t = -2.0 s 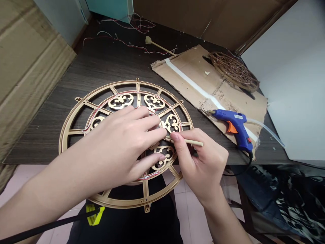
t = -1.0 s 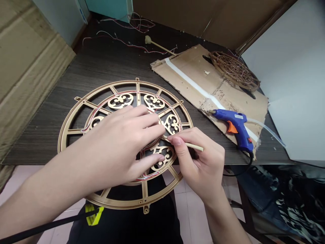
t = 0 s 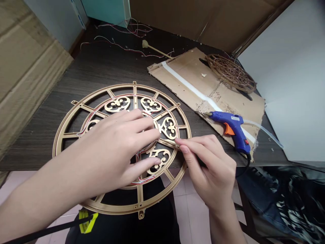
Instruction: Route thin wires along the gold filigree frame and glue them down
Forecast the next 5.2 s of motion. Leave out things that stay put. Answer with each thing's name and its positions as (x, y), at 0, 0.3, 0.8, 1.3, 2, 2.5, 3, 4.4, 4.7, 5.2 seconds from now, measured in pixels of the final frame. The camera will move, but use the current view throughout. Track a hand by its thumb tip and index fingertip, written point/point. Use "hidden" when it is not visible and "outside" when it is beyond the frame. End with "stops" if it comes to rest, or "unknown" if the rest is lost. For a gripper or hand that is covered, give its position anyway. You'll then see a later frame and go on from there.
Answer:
thin wooden stick: (176, 144) (169, 142) (167, 142) (167, 143) (163, 142) (183, 149) (164, 142) (185, 140) (184, 146) (184, 152)
left hand: (158, 154)/(154, 144) (159, 154)/(156, 144) (157, 150)/(156, 142) (159, 155)/(157, 142) (157, 150)/(157, 140) (159, 156)/(153, 144) (158, 155)/(154, 142) (152, 134)/(150, 142) (150, 133)/(152, 142) (151, 136)/(152, 144)
right hand: (183, 146)/(175, 144) (177, 145)/(168, 142) (174, 146)/(167, 144) (175, 145)/(167, 145) (169, 150)/(163, 152) (167, 142)/(164, 149) (167, 144)/(167, 153) (166, 131)/(186, 152) (167, 135)/(179, 156) (172, 142)/(174, 158)

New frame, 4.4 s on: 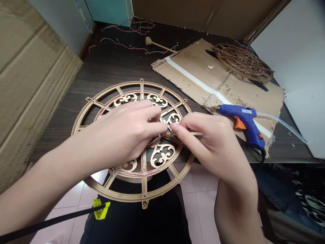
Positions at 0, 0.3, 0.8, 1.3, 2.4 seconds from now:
thin wooden stick: (190, 134) (189, 140) (189, 146) (190, 148) (171, 140)
right hand: (170, 125)/(190, 145) (171, 130)/(184, 150) (177, 136)/(179, 152) (177, 137)/(177, 152) (174, 145)/(174, 150)

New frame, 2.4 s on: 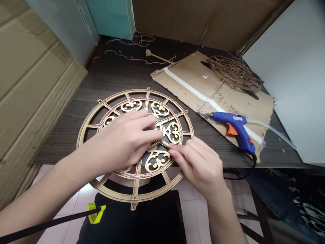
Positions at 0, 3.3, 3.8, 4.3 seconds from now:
gold filigree round frame: (140, 138) (132, 134) stops
thin wooden stick: (167, 145) hidden outside outside

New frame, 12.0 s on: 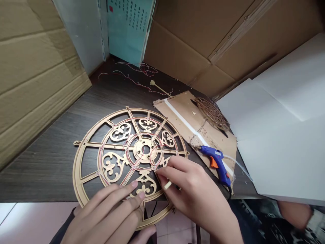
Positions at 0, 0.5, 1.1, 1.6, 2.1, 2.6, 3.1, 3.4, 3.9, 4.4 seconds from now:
thin wooden stick: (167, 186) (158, 184) (169, 175) (200, 180) (184, 175) (178, 177) (177, 179) (177, 174) (181, 176) (181, 176)
right hand: (165, 176)/(156, 181) (165, 175)/(162, 187) (172, 172)/(166, 179) (204, 171)/(178, 171) (174, 167)/(163, 172) (166, 170)/(157, 174) (164, 173)/(156, 178) (166, 168)/(158, 176) (170, 169)/(164, 176) (170, 169)/(162, 175)

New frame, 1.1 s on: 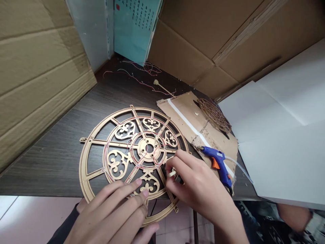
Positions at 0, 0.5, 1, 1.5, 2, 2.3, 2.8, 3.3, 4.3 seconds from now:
thin wooden stick: (172, 174) (204, 180) (187, 174) (182, 176) (180, 178) (181, 173) (185, 176) stops
left hand: (153, 206)/(152, 212) (165, 224)/(156, 203) (156, 188)/(159, 171) (149, 189)/(155, 173) (152, 189)/(153, 172) (149, 184)/(154, 170) (150, 183)/(154, 172) (151, 184)/(153, 173) (151, 183)/(162, 172)
right hand: (176, 171)/(169, 178) (209, 171)/(182, 170) (178, 166)/(166, 171) (170, 169)/(161, 173) (168, 171)/(160, 176) (170, 167)/(162, 174) (173, 168)/(167, 175) (173, 168)/(166, 174) (175, 168)/(169, 176)

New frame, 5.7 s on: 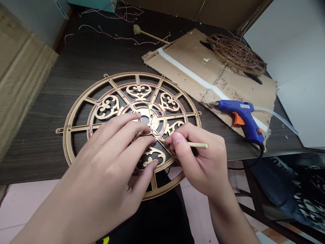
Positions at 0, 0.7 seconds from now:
right hand: (174, 134)/(170, 151) (177, 135)/(175, 156)

